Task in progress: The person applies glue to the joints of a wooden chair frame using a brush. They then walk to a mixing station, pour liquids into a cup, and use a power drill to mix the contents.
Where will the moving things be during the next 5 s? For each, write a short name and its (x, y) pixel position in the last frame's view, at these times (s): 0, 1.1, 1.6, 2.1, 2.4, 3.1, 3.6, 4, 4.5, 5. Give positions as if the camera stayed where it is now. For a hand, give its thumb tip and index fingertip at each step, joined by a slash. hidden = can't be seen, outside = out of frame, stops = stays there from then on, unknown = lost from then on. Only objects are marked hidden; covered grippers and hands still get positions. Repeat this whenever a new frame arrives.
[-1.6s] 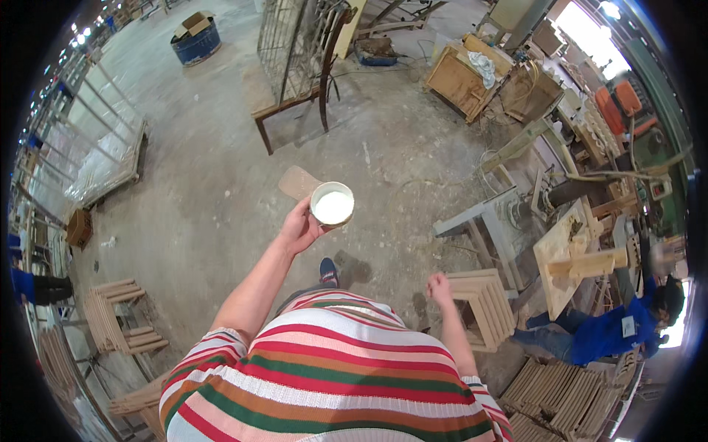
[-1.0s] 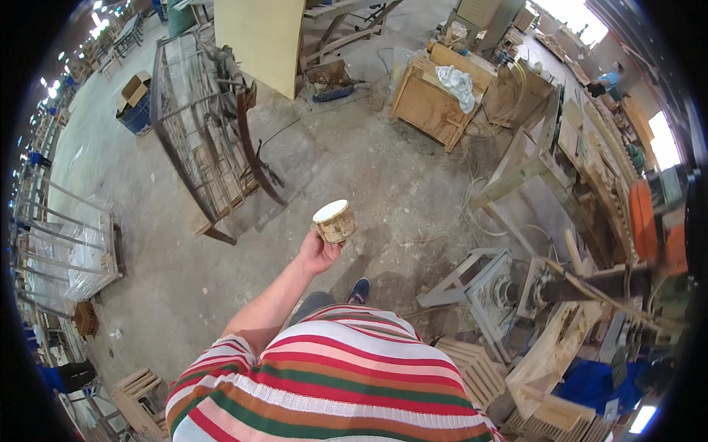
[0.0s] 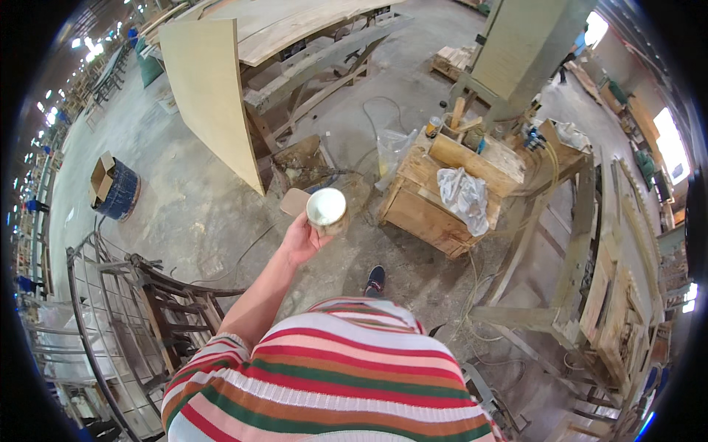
stained white mixing cup: (326, 210) (330, 68) (366, 40) (424, 25) (448, 25) (493, 36) (508, 51) (544, 69) (564, 91) (581, 111)
flat brown card piece: (293, 201) (305, 61) (344, 32) (407, 18) (432, 18) (485, 27) (503, 41) (541, 59) (562, 80) (583, 105)
left hand: (312, 208)/(330, 204) (316, 63)/(328, 64) (355, 32)/(362, 36) (417, 20)/(425, 25) (441, 20)/(447, 24) (489, 30)/(492, 34) (509, 45)/(509, 50) (544, 63)/(545, 69) (565, 87)/(565, 93) (583, 108)/(583, 114)
right hand: (417, 344)/(416, 348) (388, 108)/(388, 110) (395, 80)/(394, 82) (436, 62)/(436, 65) (450, 65)/(448, 68) (477, 57)/(478, 61) (513, 70)/(513, 74) (539, 92)/(539, 96) (561, 131)/(561, 136) (566, 140)/(566, 141)

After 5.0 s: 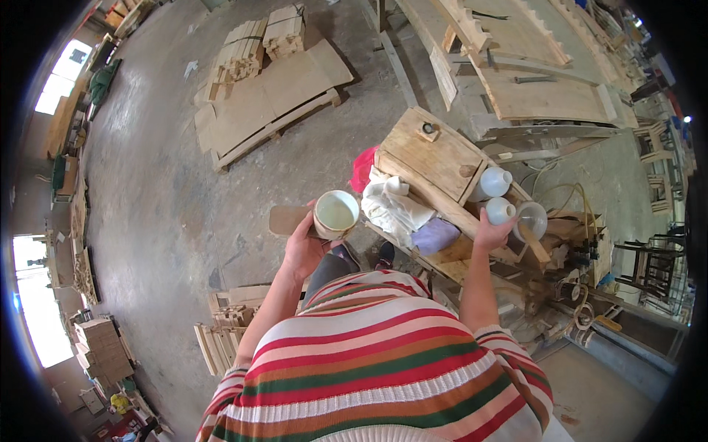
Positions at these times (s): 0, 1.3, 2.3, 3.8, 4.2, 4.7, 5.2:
stained white mixing cup: (335, 214) (342, 155) (342, 176) (343, 182) (361, 189) (410, 205) (400, 189)
flat brown card piece: (289, 220) (312, 129) (321, 138) (326, 137) (344, 142) (389, 159) (365, 158)
plastic bottle of yellow liquid: (498, 213) (369, 140) (333, 153) (352, 179) (378, 191) (449, 243) (526, 234)
left hand: (310, 214)/(321, 201) (323, 135)/(344, 141) (326, 153)/(347, 154) (330, 156)/(353, 154) (348, 162)/(369, 159) (402, 177)/(418, 175) (385, 169)/(402, 173)
right hand: (482, 207)/(518, 211) (410, 189)/(409, 115) (371, 201)/(370, 126) (388, 212)/(382, 153) (416, 227)/(403, 169) (447, 280)/(461, 222) (516, 235)/(546, 229)

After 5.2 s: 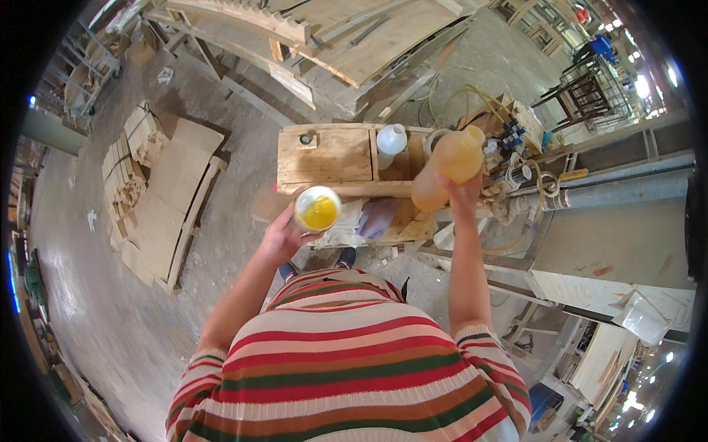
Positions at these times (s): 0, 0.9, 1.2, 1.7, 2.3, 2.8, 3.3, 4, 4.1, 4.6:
stained white mixing cup: (317, 210) (303, 227) (307, 230) (278, 255) (283, 207) (277, 199) (278, 206) (288, 212) stops
flat brown card piece: (272, 206) (261, 227) (263, 230) (238, 268) (236, 209) (233, 201) (237, 198) (246, 199) stops
plastic bottle of yellow liquid: (448, 168) (421, 162) stops
translucent white plastic bottle: (391, 141) (391, 141) (391, 141) (392, 142) (511, 104) (290, 214) (297, 218) (295, 221) stops
left hand: (293, 204)/(311, 194) (284, 223)/(299, 216) (288, 225)/(305, 221) (257, 258)/(268, 244) (251, 207)/(273, 196) (249, 196)/(270, 186) (251, 198)/(271, 189) (262, 202)/(280, 192) (262, 202)/(283, 196) (266, 203)/(287, 199)
right hand: (439, 177)/(463, 151) (421, 178)/(445, 162) (379, 170)/(409, 154) (379, 139)/(414, 131) (480, 108)/(526, 90) (350, 237)/(308, 168) (355, 245)/(317, 177) (357, 250)/(319, 178) (358, 252)/(321, 178) (351, 256)/(332, 178)

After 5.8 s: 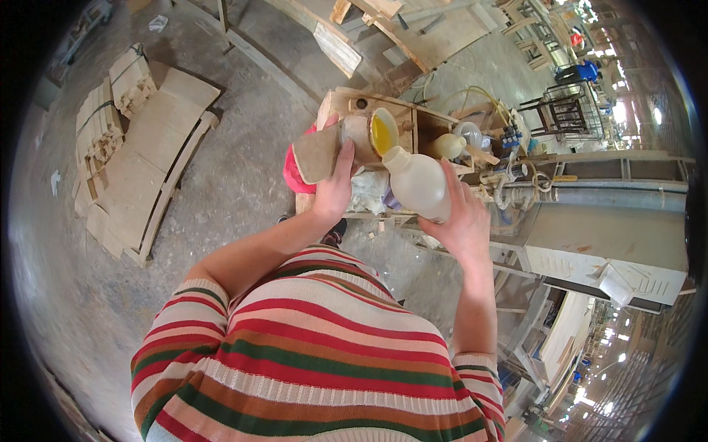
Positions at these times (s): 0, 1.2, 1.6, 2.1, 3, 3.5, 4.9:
stained white mixing cup: (371, 135) (290, 149) (274, 160) (377, 191) (491, 328) (523, 312) (571, 198)
flat brown card piece: (316, 154) (246, 170) (231, 180) (351, 166) (503, 306) (530, 291) (572, 188)
translucent white plastic bottle: (420, 185) (454, 113) (435, 123) (449, 134) (449, 134) hidden hidden
left hand: (349, 144)/(338, 118) (270, 157)/(283, 143) (252, 162)/(269, 151) (367, 179)/(379, 178) (499, 318)/(493, 327) (530, 300)/(526, 303) (572, 192)/(572, 195)
right hand: (431, 221)/(448, 162) (432, 112)/(463, 113) (418, 121)/(433, 129) (404, 217)/(410, 209) (445, 333)/(443, 332) (445, 361)/(441, 362) (539, 228)/(537, 228)

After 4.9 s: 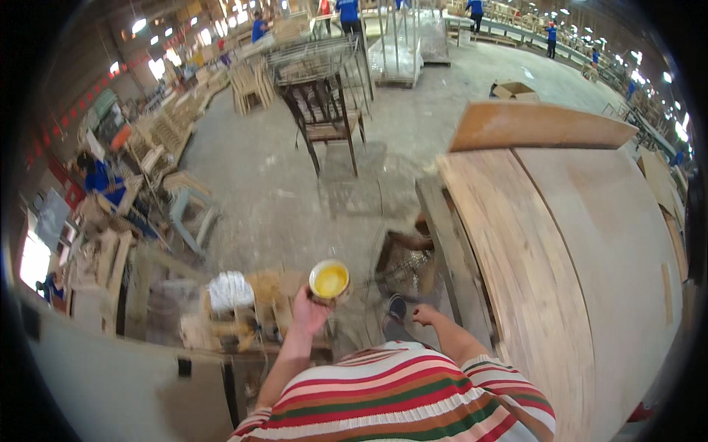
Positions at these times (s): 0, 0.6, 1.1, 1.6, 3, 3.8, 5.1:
stained white mixing cup: (329, 282) (339, 165) (372, 118) (381, 140) (409, 222) (409, 223) (402, 226)
flat brown card piece: (294, 283) (313, 164) (364, 108) (388, 130) hidden (415, 211) (410, 215)
pneumatic mixing drill with hose: (412, 265) (412, 265) (412, 265) (412, 265) (421, 273) (443, 288) (432, 286)
left hand: (308, 280)/(324, 274) (325, 168)/(340, 165) (367, 114)/(375, 121) (387, 137)/(392, 148) (415, 217)/(417, 225) (415, 218)/(417, 225) (409, 221)/(410, 231)
right hand: (410, 320)/(412, 317) (381, 219)/(382, 216) (400, 205)/(398, 207) (371, 226)/(374, 226) (431, 251)/(426, 256) (431, 269)/(436, 283) (429, 272)/(432, 279)

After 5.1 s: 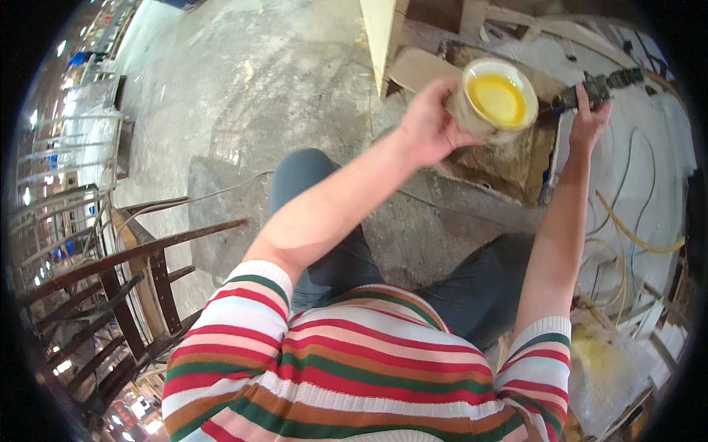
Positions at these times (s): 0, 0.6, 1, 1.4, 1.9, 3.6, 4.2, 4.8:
stained white mixing cup: (493, 102) (242, 73) (315, 125) (347, 149) (341, 156) (341, 156) (341, 156) hidden
flat brown card piece: (420, 72) (202, 103) (279, 129) (321, 135) (329, 139) (329, 139) hidden hidden
pneumatic mixing drill with hose: (592, 92) (576, 92) (580, 93) (591, 100) (598, 114) hidden (535, 80) (558, 46)
left hand: (449, 79)/(480, 86) (221, 80)/(240, 66) (292, 123)/(301, 125) (336, 145)/(338, 146) (234, 125)/(238, 112) (332, 202)/(332, 166) (617, 55)/(606, 64) unknown
right hand: (581, 84)/(591, 85) (576, 85)/(590, 75) (572, 82)/(585, 77) (579, 90)/(591, 90) (588, 97)/(601, 96) (575, 85)/(587, 77) (531, 108)/(535, 81) unknown

